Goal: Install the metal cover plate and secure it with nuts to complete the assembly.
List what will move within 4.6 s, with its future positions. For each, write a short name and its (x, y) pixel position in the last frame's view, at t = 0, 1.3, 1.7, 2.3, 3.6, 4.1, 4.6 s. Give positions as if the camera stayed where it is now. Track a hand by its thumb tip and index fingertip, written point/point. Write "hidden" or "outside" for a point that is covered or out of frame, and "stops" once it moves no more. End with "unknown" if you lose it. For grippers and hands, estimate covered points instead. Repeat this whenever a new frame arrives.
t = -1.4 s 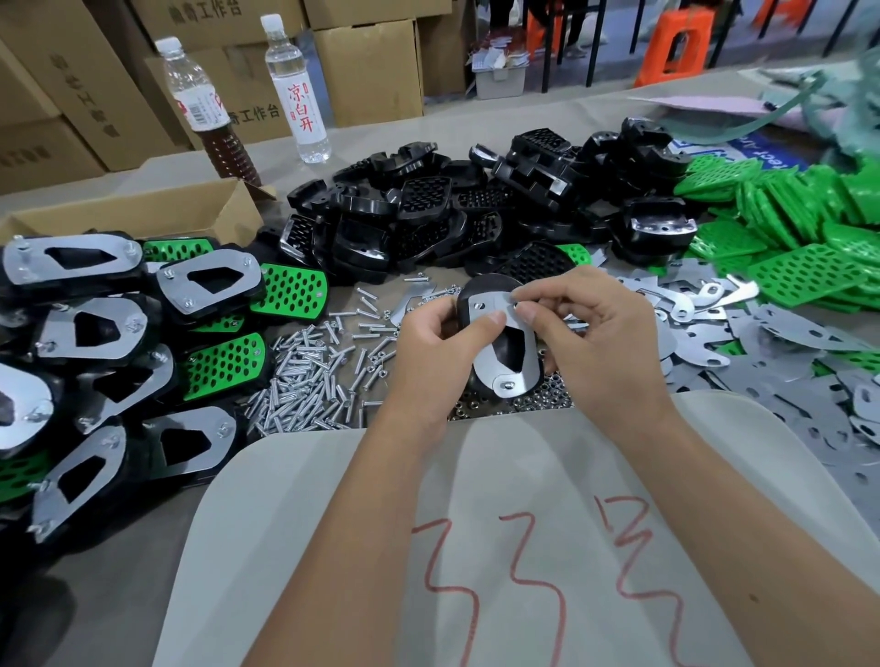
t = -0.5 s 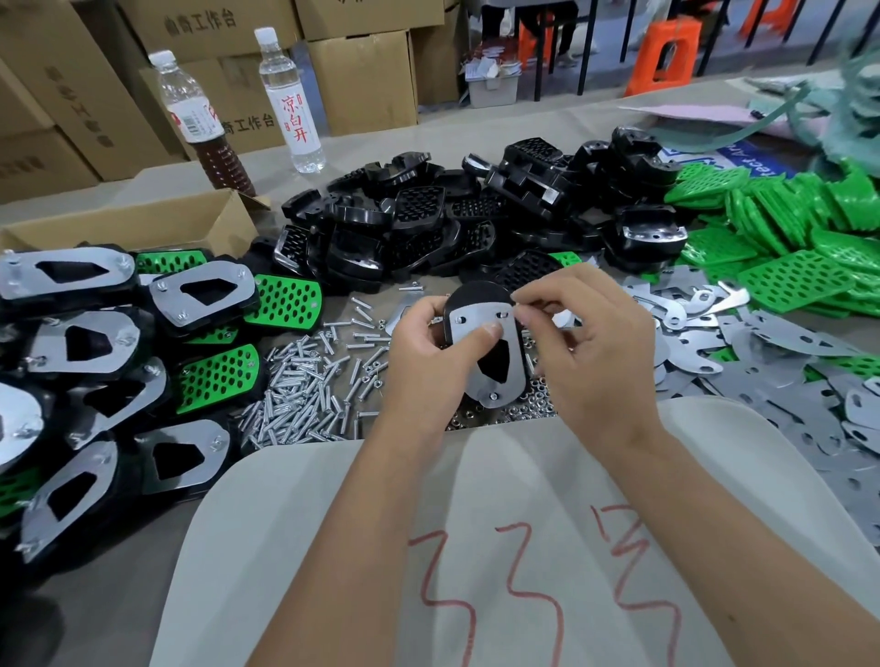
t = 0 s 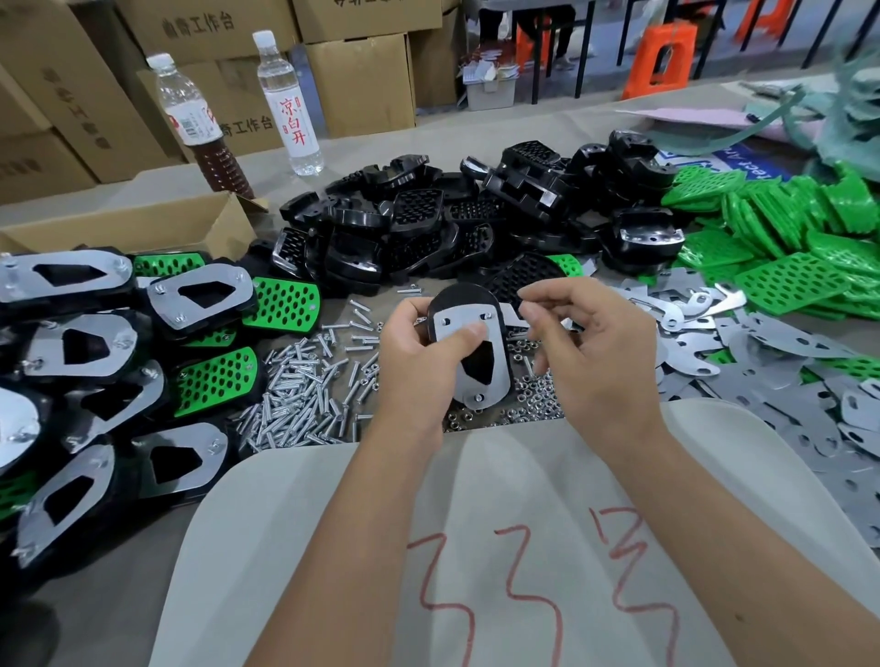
black pedal with metal cover plate: (470, 347) (466, 345) (473, 348) (488, 358) (480, 357) (486, 356) (497, 363)
small steel nut: (521, 301) hidden (526, 304) (500, 321) (494, 321) hidden hidden
left hand: (482, 331)/(458, 315) (461, 323)/(490, 311) (467, 324)/(474, 327) (487, 330)/(480, 322) (478, 329)/(475, 321) (487, 327)/(477, 330) (496, 330)/(470, 345)
right hand: (532, 307)/(521, 296) (563, 279)/(560, 282) (526, 312)/(527, 298) (504, 330)/(503, 321) (515, 299)/(532, 353) (506, 322)/(508, 332) (511, 316)/(533, 341)

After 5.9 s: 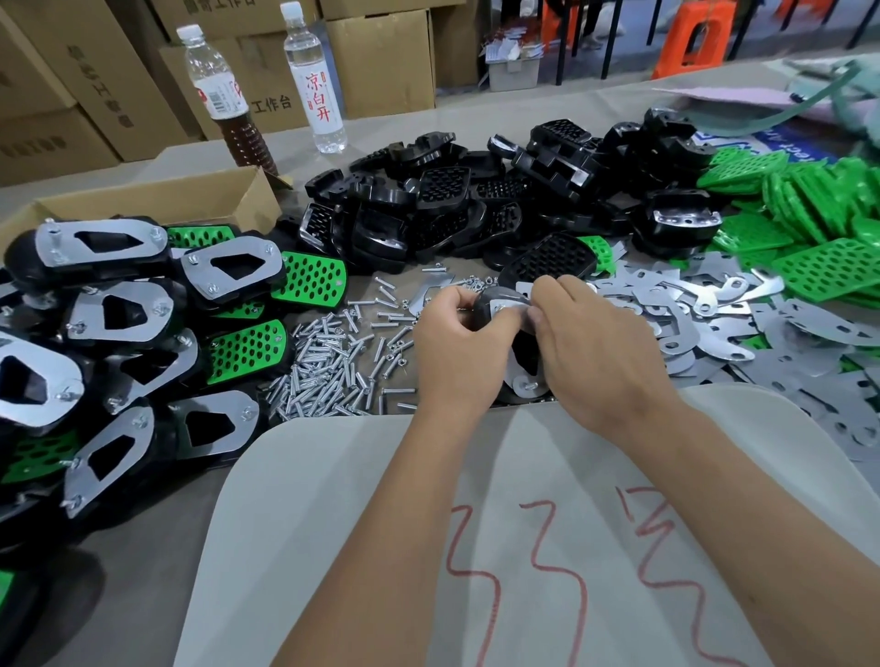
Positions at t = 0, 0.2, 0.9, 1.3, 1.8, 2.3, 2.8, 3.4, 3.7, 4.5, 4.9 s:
black pedal with metal cover plate: (514, 344) (520, 340) (518, 334) (521, 334) (469, 307) (484, 315) (503, 325) (523, 331) (527, 332) (519, 331) (518, 332)
small steel nut: hidden hidden hidden hidden (473, 273) (496, 282) hidden hidden hidden hidden hidden
small steel nut: hidden hidden hidden hidden hidden hidden (552, 295) (524, 293) (525, 295) (514, 290) (513, 287)
left hand: (519, 313)/(492, 324) (518, 308)/(492, 321) (515, 307)/(494, 308) (519, 307)/(495, 312) (451, 289)/(455, 285) (476, 288)/(463, 288) (496, 314)/(485, 287) (520, 313)/(511, 277) (519, 322)/(514, 273) (510, 322)/(502, 279) (512, 320)/(503, 278)
right hand: (541, 324)/(550, 326) (540, 301)/(559, 327) (534, 303)/(545, 318) (548, 317)/(556, 327) (520, 329)/(541, 325) (550, 301)/(561, 309) (550, 306)/(548, 291) (527, 302)/(525, 285) (526, 303)/(526, 284) (516, 296)/(515, 289) (508, 298)/(510, 279)

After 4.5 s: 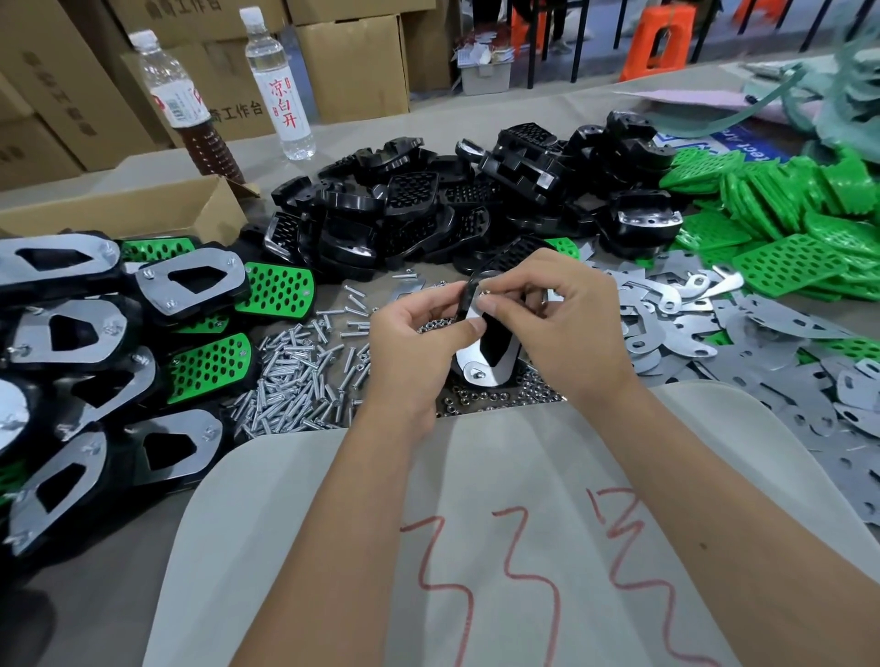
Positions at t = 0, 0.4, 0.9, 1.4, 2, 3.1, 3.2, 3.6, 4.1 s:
black pedal with metal cover plate: (490, 336) (489, 337) (484, 329) (485, 332) (483, 318) (476, 306) stops
left hand: (480, 327)/(471, 284) (482, 324)/(471, 283) (477, 327)/(467, 288) (478, 326)/(473, 288) (476, 314)/(464, 273) (482, 305)/(469, 269) (479, 307)/(468, 272) (485, 301)/(477, 271) (483, 301)/(469, 272)
right hand: (484, 301)/(483, 294) (477, 303)/(478, 284) (493, 286)/(512, 313) (487, 299)/(494, 295) (497, 286)/(496, 288) (507, 290)/(516, 303) (506, 289)/(508, 301) (496, 284)/(508, 296) (497, 297)/(499, 300)

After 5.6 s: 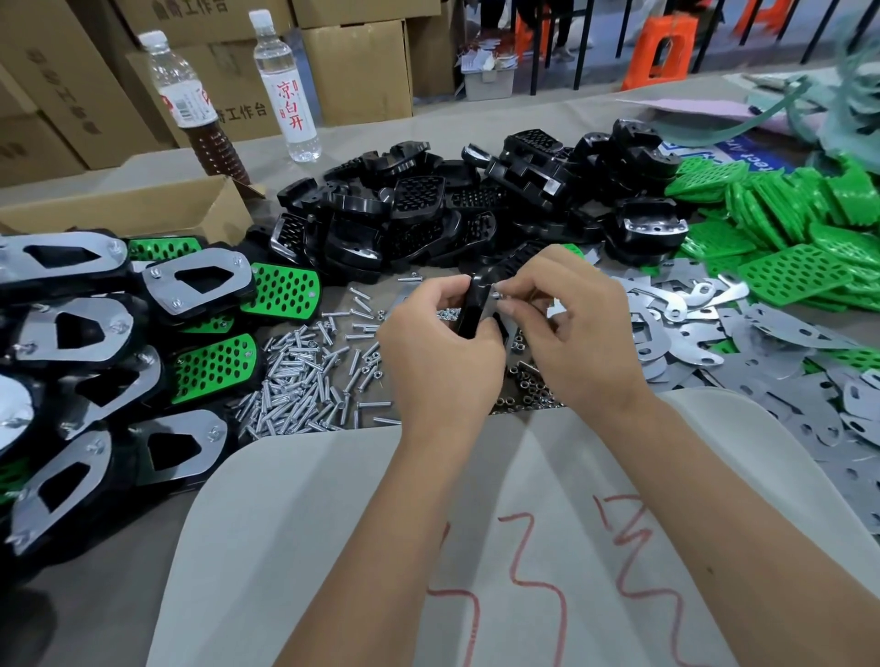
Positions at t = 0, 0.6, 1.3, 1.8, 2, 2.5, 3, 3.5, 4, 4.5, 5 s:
right hand: (509, 304)/(507, 301) (507, 293)/(509, 299) (501, 274)/(524, 310) (501, 275)/(517, 307) (501, 280)/(511, 302) stops

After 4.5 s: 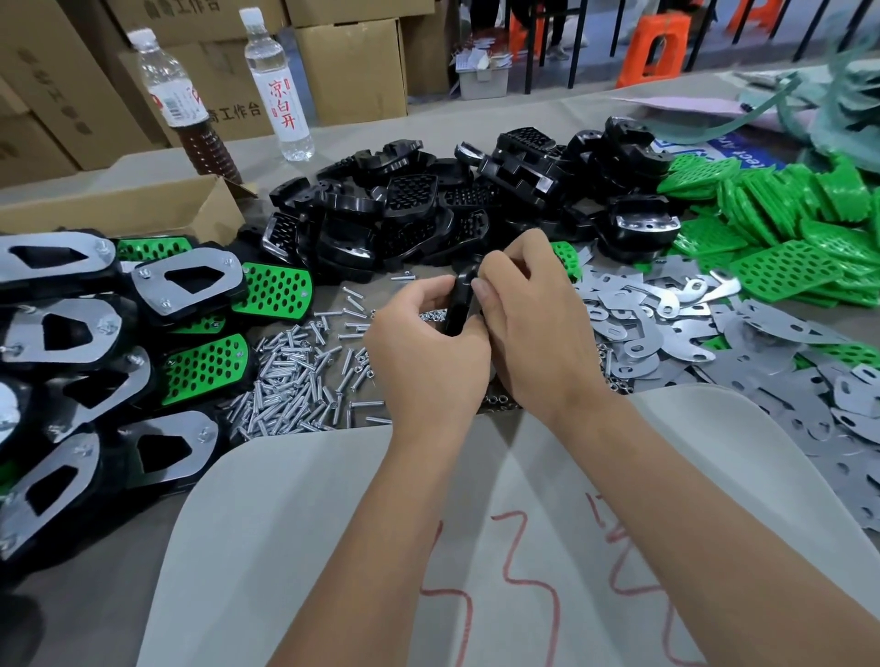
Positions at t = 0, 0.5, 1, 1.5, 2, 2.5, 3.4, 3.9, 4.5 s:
black pedal with metal cover plate: (459, 305) (461, 304) (463, 306) (467, 305) (463, 304) (469, 306) (466, 304) (463, 302) (413, 290)
left hand: (475, 296)/(457, 278) (475, 300)/(458, 278) (477, 301)/(462, 277) (482, 299)/(467, 276) (477, 306)/(461, 279) (485, 301)/(468, 276) (481, 304)/(464, 276) (482, 300)/(462, 277) (405, 291)/(400, 287)
right hand: (484, 274)/(497, 297) (490, 275)/(501, 297) (493, 269)/(505, 300) (499, 273)/(504, 295) (496, 279)/(502, 301) (502, 271)/(514, 299) (497, 275)/(502, 294) (491, 280)/(498, 294) (448, 386)/(462, 378)

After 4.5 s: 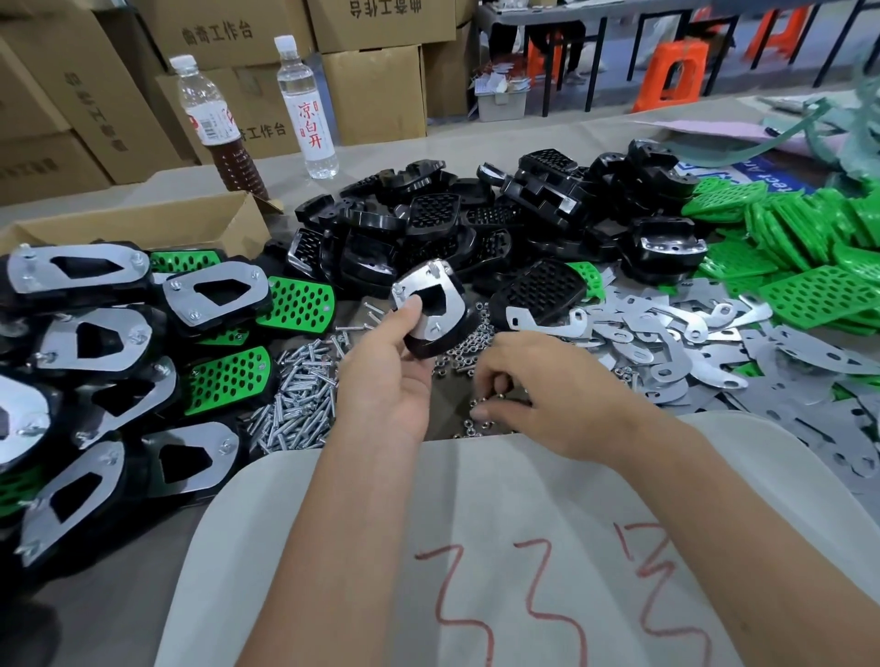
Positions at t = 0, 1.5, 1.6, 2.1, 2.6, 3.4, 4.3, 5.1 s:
black pedal with metal cover plate: (436, 308) (465, 319) (463, 319) (466, 317) (457, 315) (469, 322) (462, 319) (460, 321)
left hand: (428, 309)/(423, 305) (490, 321)/(480, 305) (487, 322)/(475, 305) (487, 325)/(473, 304) (481, 323)/(470, 302) (492, 334)/(482, 314) (483, 327)/(472, 313) (485, 329)/(473, 317)
right hand: (469, 406)/(484, 398) (504, 343)/(504, 329) (502, 347)/(500, 330) (501, 345)/(513, 341) (500, 348)/(492, 327) (507, 351)/(501, 336) (525, 314)/(554, 362) (505, 332)/(509, 335)

